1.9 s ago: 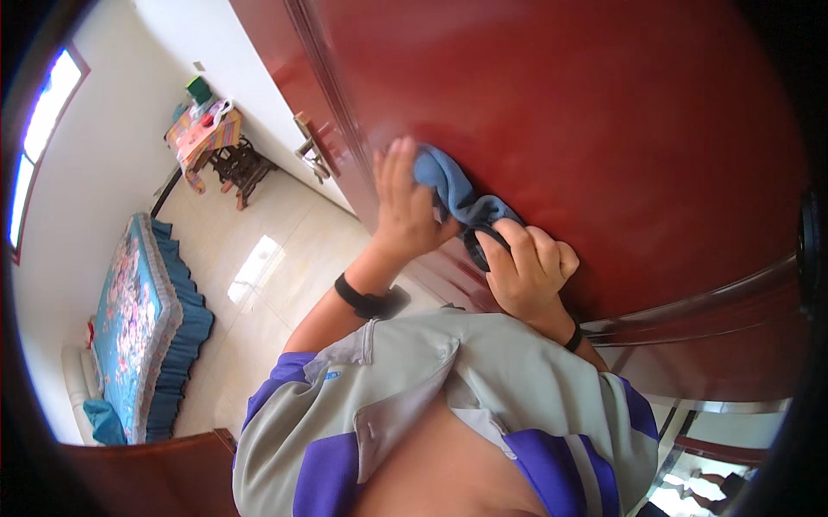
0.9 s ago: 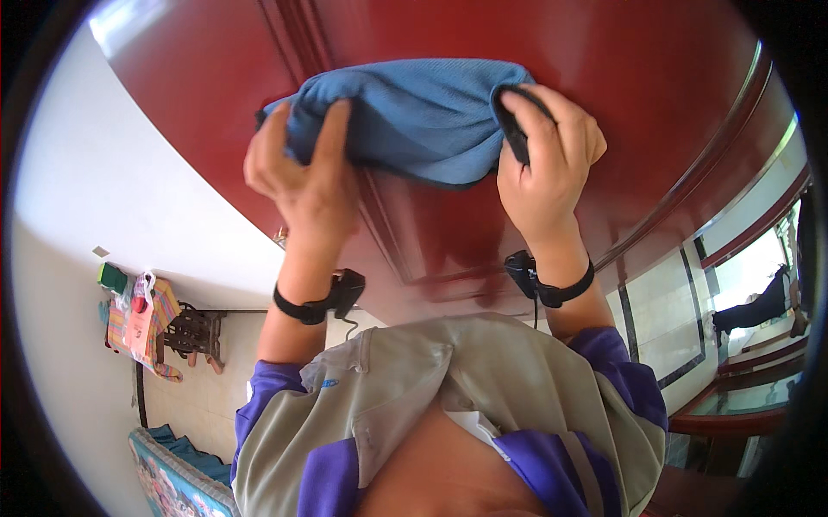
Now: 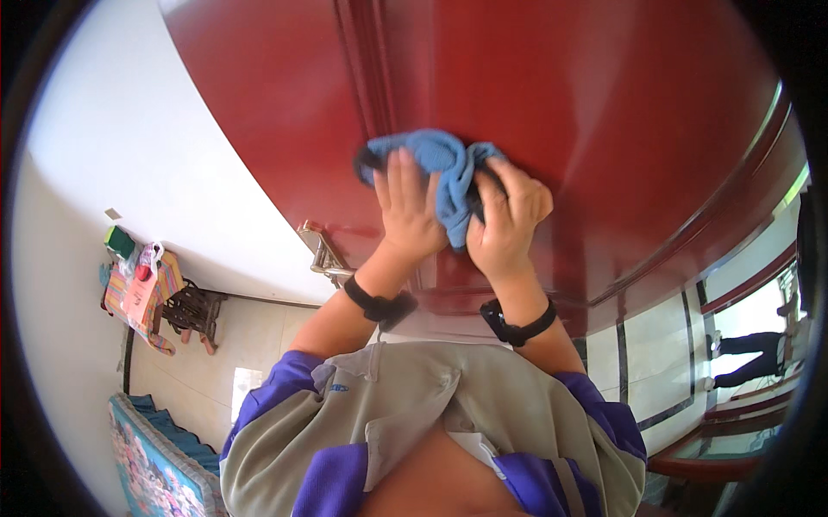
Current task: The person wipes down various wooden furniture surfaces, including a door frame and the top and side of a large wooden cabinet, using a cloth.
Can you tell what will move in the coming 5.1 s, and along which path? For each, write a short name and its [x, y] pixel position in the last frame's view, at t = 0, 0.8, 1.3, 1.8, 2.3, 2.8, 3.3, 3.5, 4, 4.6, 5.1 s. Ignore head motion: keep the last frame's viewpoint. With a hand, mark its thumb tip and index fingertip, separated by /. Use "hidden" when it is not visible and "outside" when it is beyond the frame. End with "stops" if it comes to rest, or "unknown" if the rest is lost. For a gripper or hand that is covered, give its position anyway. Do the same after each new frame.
blue and gray cleaning cloth: [442, 168] [448, 73] [528, 28] [619, 76] [558, 206] [425, 97] [380, 199] [323, 135] [387, 220] [449, 215] [456, 286]
left hand: [449, 199]/[434, 164] [459, 129]/[448, 73] [532, 91]/[528, 33] [603, 129]/[625, 79] [530, 236]/[544, 207] [418, 140]/[398, 91] [378, 229]/[363, 201] [329, 174]/[300, 137] [378, 251]/[371, 220] [423, 247]/[434, 217] [433, 302]/[443, 290]
right hand: [476, 198]/[480, 171] [495, 139]/[493, 110] [564, 99]/[571, 65] [623, 144]/[639, 120] [566, 231]/[575, 206] [451, 135]/[438, 109] [393, 226]/[386, 221] [361, 163]/[330, 147] [389, 238]/[392, 235] [459, 244]/[475, 224] [440, 301]/[454, 284]

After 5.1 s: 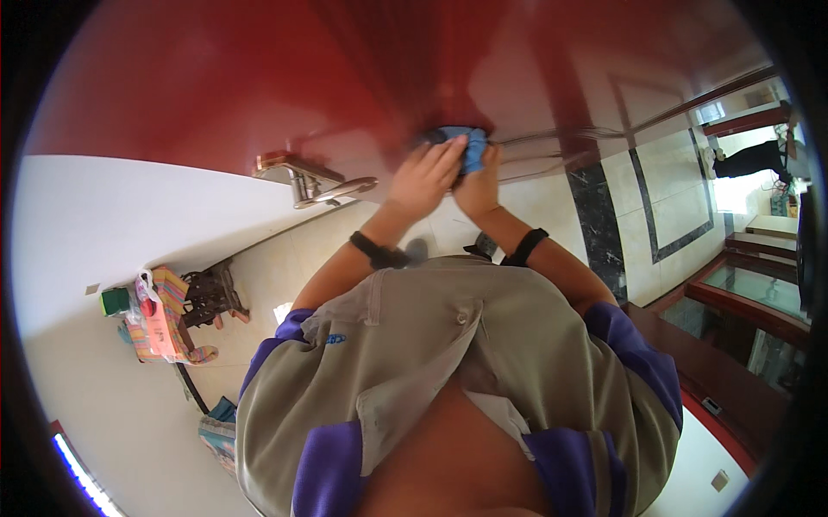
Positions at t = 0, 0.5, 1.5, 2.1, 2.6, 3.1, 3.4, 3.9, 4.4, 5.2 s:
blue and gray cleaning cloth: [466, 145] [457, 165] [485, 154] [525, 222] [622, 361] [622, 427] [613, 451] [624, 447] [579, 457] [552, 511]
left hand: [448, 172]/[454, 155] [445, 182]/[448, 171] [465, 177]/[476, 164] [499, 222]/[509, 205] [588, 376]/[604, 368] [647, 416]/[632, 427] [637, 447]/[621, 449] [638, 447]/[625, 452] [581, 461]/[581, 460] [598, 509]/[591, 510]
right hand: [452, 166]/[461, 143] [471, 172]/[474, 162] [497, 157]/[501, 142] [546, 213]/[550, 205] [634, 375]/[644, 353] [596, 438]/[603, 437] [585, 447]/[596, 456] [610, 448]/[607, 454] [579, 468]/[577, 466] outside

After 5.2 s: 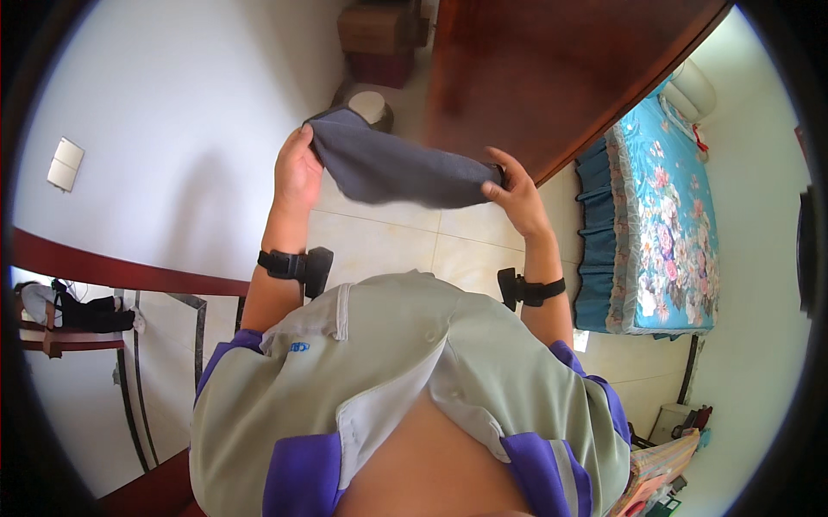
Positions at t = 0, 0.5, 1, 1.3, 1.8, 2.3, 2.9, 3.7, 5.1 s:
blue and gray cleaning cloth: [401, 168] [473, 143] [490, 47] outside [498, 47] outside [523, 8] outside outside
left hand: [308, 122]/[325, 120] [412, 77]/[408, 83] [446, 26]/[443, 8] outside [470, 73]/[472, 59] [518, 15]/[518, 1] [507, 44]/[509, 29] [484, 29]/[489, 15] [477, 5]/outside
right hand: [482, 184]/[486, 156] [543, 170]/[545, 166] [561, 77]/[558, 73] outside [480, 55]/[485, 39] outside [520, 16]/[520, 4] [486, 2]/outside [494, 18]/[500, 12]

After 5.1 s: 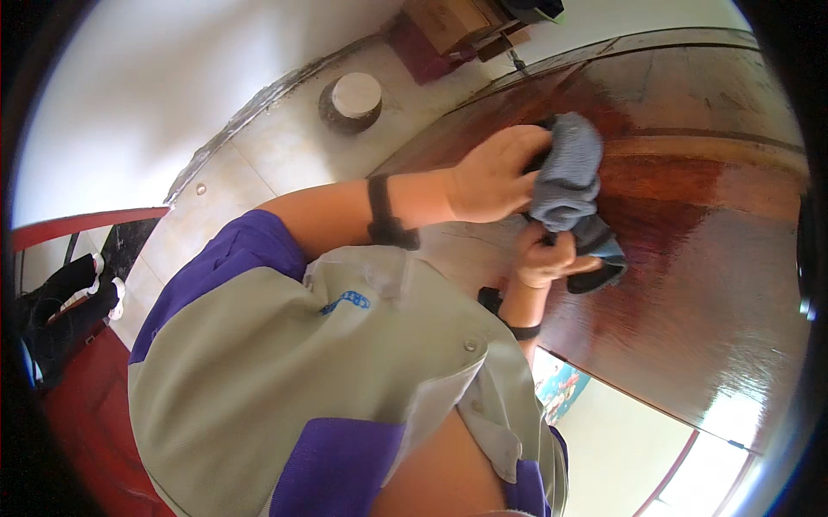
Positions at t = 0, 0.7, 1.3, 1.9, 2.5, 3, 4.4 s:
blue and gray cleaning cloth: [572, 194] [589, 188] [532, 181] [687, 206] [698, 208] hidden [760, 351]
left hand: [550, 193]/[561, 167] [541, 207]/[572, 167] [514, 214]/[538, 190] [622, 210]/[645, 159] [640, 197]/[682, 164] unknown
right hand: [549, 215]/[561, 225] [576, 238]/[588, 227] [529, 214]/[534, 208] [641, 207]/[705, 233] [676, 207]/[734, 235] unknown

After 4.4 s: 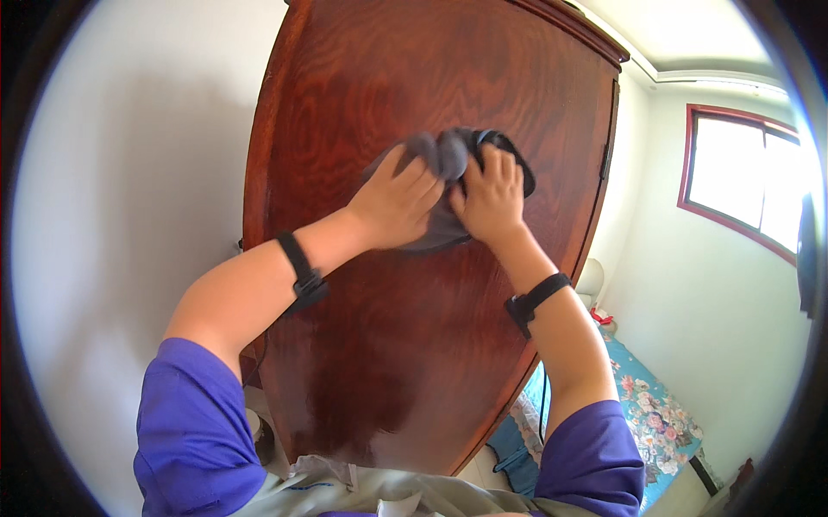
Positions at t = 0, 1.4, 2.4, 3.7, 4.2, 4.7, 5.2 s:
blue and gray cleaning cloth: [448, 174] [321, 342] [320, 375] [313, 432] [297, 392] [292, 409] [293, 384]
left hand: [427, 212]/[443, 177] [331, 390]/[315, 365] [332, 403]/[315, 379] [318, 446]/[310, 428] [306, 413]/[304, 392] [315, 447]/[322, 438] [314, 424]/[319, 409]
right hand: [458, 185]/[461, 150] [326, 344]/[308, 328] [316, 380]/[309, 375] [302, 436]/[296, 431] [288, 410]/[272, 405] [278, 426]/[269, 419] [284, 408]/[270, 401]

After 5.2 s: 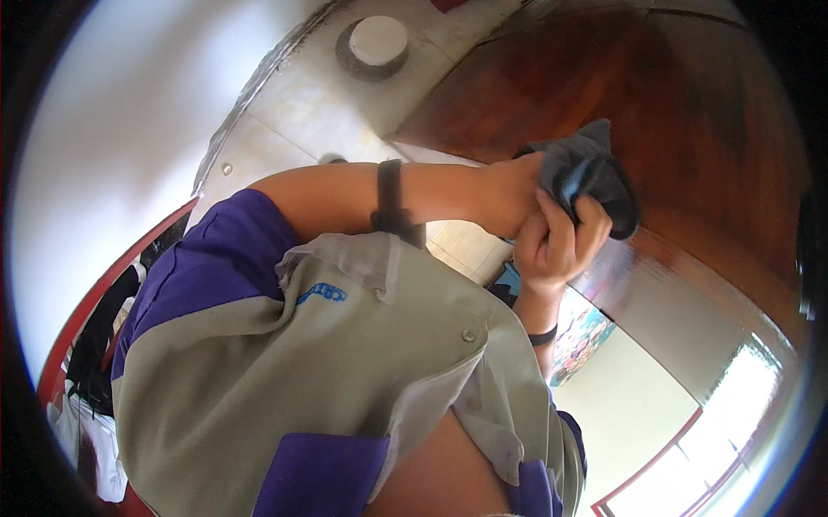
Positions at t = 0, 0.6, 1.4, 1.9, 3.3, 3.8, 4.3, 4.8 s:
blue and gray cleaning cloth: [582, 178] [503, 168] [453, 176] [440, 160] [423, 147] [431, 149] [426, 151] [427, 136]
left hand: [544, 231]/[567, 223] [475, 195]/[492, 182] [448, 182]/[469, 171] [436, 158]/[450, 143] [417, 155]/[433, 137] [434, 160]/[455, 137] [420, 157]/[440, 145] [418, 153]/[432, 140]
right hand: [547, 212]/[543, 193] [495, 201]/[495, 190] [432, 203]/[436, 198] [424, 176]/[449, 178] [418, 157]/[430, 160] [429, 151]/[437, 163] [420, 159]/[425, 162] [415, 150]/[413, 143]

